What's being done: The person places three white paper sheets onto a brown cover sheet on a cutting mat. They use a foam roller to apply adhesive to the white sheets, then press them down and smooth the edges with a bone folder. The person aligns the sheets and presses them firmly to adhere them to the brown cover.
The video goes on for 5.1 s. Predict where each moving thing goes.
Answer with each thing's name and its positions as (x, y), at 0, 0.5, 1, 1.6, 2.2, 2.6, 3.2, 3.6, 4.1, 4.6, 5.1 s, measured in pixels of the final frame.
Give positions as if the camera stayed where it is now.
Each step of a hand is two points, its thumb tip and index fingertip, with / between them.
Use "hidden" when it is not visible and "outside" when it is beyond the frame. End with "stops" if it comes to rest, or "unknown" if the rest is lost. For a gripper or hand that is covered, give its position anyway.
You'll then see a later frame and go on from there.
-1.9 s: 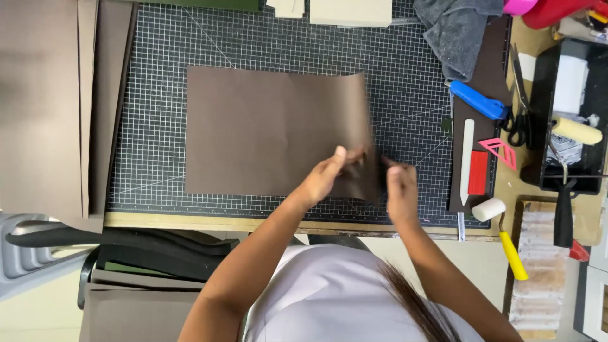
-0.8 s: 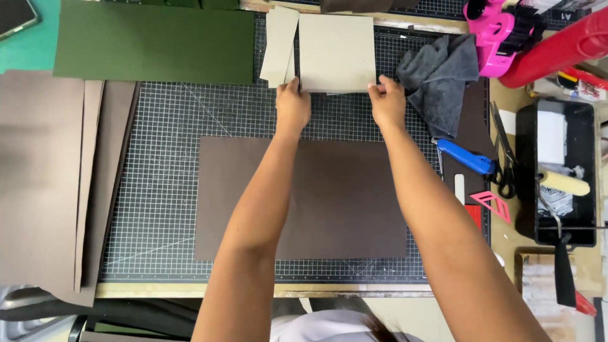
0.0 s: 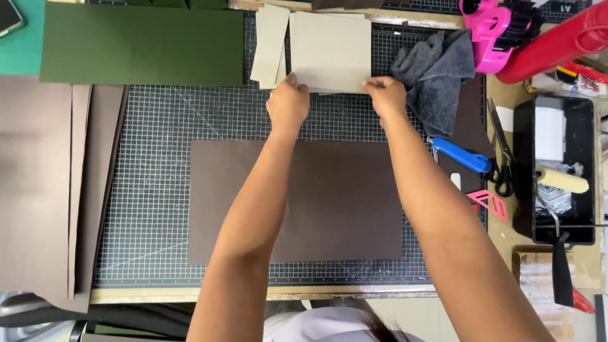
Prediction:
square white sheet: hidden hidden (332, 71) (266, 195) (252, 198) (252, 198) (252, 198) (252, 198) (252, 198) (252, 196) (256, 194)
square white sheet: (332, 53) (335, 54) (339, 73) (349, 212) (356, 209) (359, 204) (356, 209) (358, 208) (361, 208) (355, 207) (352, 204)
narrow white spine strip: (270, 45) (270, 45) (270, 45) (270, 45) (270, 45) (277, 39) (273, 68) (280, 76) (306, 200) stops
left hand: (302, 89)/(296, 81) (309, 90)/(295, 81) (316, 97)/(299, 97) (227, 232)/(223, 234) (252, 159)/(244, 145) (277, 73)/(258, 55) (269, 104)/(250, 92) (270, 106)/(270, 104) (299, 236)/(293, 215) (237, 217)/(213, 195) (244, 214)/(221, 195)
right hand: (364, 82)/(369, 81) (366, 87)/(372, 82) (373, 96)/(380, 91) (381, 219)/(386, 210) (383, 222)/(395, 217) (386, 222)/(395, 216) (385, 221)/(394, 216) (386, 220)/(397, 214) (389, 222)/(400, 211) (387, 219)/(398, 205) (383, 217)/(395, 203)

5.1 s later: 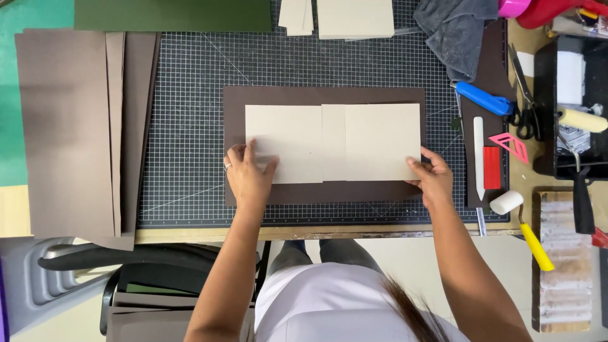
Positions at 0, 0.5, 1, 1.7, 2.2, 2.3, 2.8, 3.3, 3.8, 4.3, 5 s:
foam roller with black handle: (576, 157) (576, 157) (576, 157) (576, 157) (576, 157) (576, 157) (576, 157) (576, 157) (592, 154) (577, 110) (597, 142)
left hand: (275, 162)/(253, 143) (273, 162)/(252, 144) (287, 189)/(262, 147) (283, 182)/(258, 147) (284, 179)/(259, 147) (283, 175)/(260, 146) (274, 174)/(258, 153) (388, 168)/(391, 153) (534, 179)/(542, 176) stops
right hand: (409, 161)/(420, 149) (408, 160)/(420, 151) (407, 162)/(420, 151) (409, 160)/(418, 151) (409, 158)/(417, 148) (408, 159)/(417, 148) (410, 163)/(420, 151) (573, 194)/outside (598, 196)/(605, 176) (593, 148)/(591, 130) outside

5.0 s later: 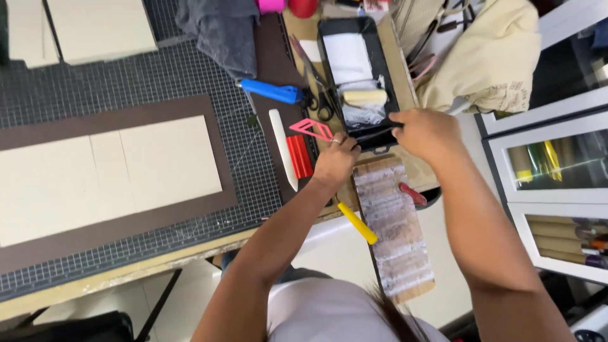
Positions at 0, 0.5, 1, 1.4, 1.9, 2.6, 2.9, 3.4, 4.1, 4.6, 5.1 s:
foam roller with black handle: (371, 110) (372, 102) (370, 94) (375, 100) (319, 96) (219, 104) (242, 104) (238, 84) (211, 101) (221, 150) (236, 149)
white bone folder: (283, 149) (283, 149) (283, 149) (283, 149) (283, 149) (283, 149) (289, 152) (284, 153) (179, 235) (181, 241) (181, 241)
left hand: (351, 154)/(357, 150) (352, 156)/(358, 150) (353, 159)/(359, 149) (352, 160)/(357, 148) (273, 175)/(269, 156) (267, 166)/(271, 158) (285, 144)/(303, 130) (283, 151)/(298, 138) (174, 236)/(188, 224) (118, 218)/(99, 213) (139, 201)/(90, 201)
right hand: (398, 126)/(391, 119) (404, 119)/(398, 113) (397, 108)/(391, 102) (402, 118)/(398, 104) (375, 120)/(359, 99) (282, 114)/(262, 100) (305, 121)/(290, 105) (294, 112)/(283, 93) (267, 135)/(254, 114) (268, 150)/(246, 146) (279, 140)/(259, 138)

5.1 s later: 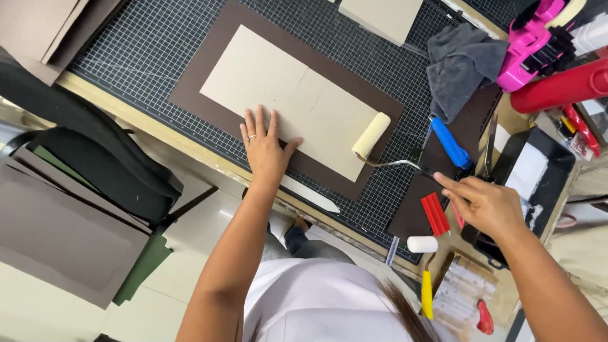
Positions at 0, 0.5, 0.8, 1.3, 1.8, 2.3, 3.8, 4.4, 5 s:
foam roller with black handle: (397, 162) (325, 107) (267, 70) (255, 62) (264, 68) (251, 62) (374, 138) (406, 154) (406, 155)
left hand: (300, 139)/(273, 110) (301, 142)/(283, 116) stops
right hand: (450, 189)/(438, 175) (372, 128)/(363, 118) (314, 94)/(303, 82) (301, 82)/(288, 71) (312, 85)/(299, 72) (299, 82)/(286, 68) (423, 165)/(410, 146) (457, 182)/(444, 163) (458, 183)/(445, 164)

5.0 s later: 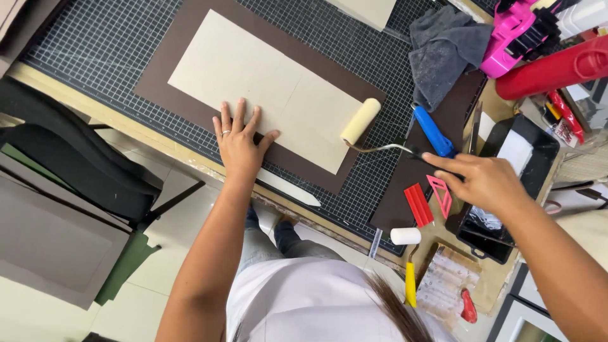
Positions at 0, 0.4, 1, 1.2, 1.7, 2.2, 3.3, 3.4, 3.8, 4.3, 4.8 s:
foam roller with black handle: (388, 145) (360, 162) (371, 176) (366, 171) (334, 148) (307, 129) (215, 74) (215, 74) (217, 77) (236, 85) (322, 143)
left hand: (277, 131)/(258, 109) (278, 134)/(259, 109) (278, 129)/(259, 106) (279, 130)/(260, 107) (276, 132)/(261, 106) (214, 98)/(197, 70) (164, 81)/(112, 38) (167, 83)/(114, 39) (164, 85)/(105, 38) (169, 83)/(112, 38) (171, 80)/(128, 40)
right hand: (440, 174)/(426, 155) (409, 187)/(394, 176) (428, 204)/(408, 188) (420, 202)/(401, 186) (386, 171)/(370, 160) (362, 152)/(343, 135) (269, 96)/(250, 79) (270, 97)/(251, 79) (273, 99)/(253, 80) (292, 110)/(271, 90) (374, 172)/(356, 151)

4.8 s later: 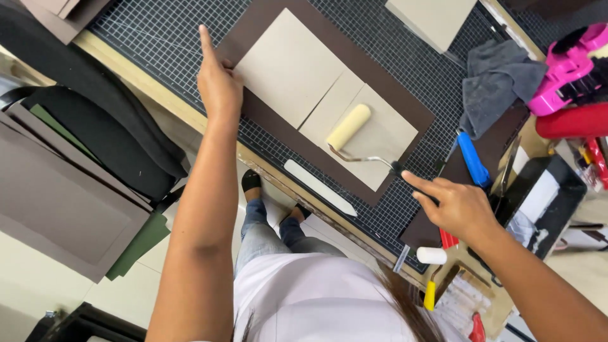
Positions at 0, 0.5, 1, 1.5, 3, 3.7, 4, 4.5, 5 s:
square white sheet: (369, 136) (369, 136) (369, 136) (369, 136) (381, 146) (380, 145) (379, 145) stops
foam roller with black handle: (371, 159) (393, 174) (391, 158) (459, 165) (477, 187) (471, 189) (470, 190) (461, 190) (420, 204)
white bone folder: (320, 187) (320, 187) (320, 187) (321, 193) (354, 201) (356, 191) (366, 206) (368, 198) (220, 96)
left hand: (229, 73)/(199, 29) (233, 76)/(217, 35) (261, 99)/(258, 77) (303, 194)/(301, 186) (335, 227)/(359, 197) (328, 217)/(356, 189) (336, 226)/(366, 202) (348, 221)/(362, 199) (205, 119)/(208, 94)
right hand: (419, 196)/(406, 172) (440, 210)/(429, 190) (432, 195)/(428, 180) (468, 220)/(485, 203) (478, 249)/(497, 229) (474, 249)/(491, 230) (474, 249)/(491, 230) (462, 248)/(478, 233) (473, 243)/(465, 225)

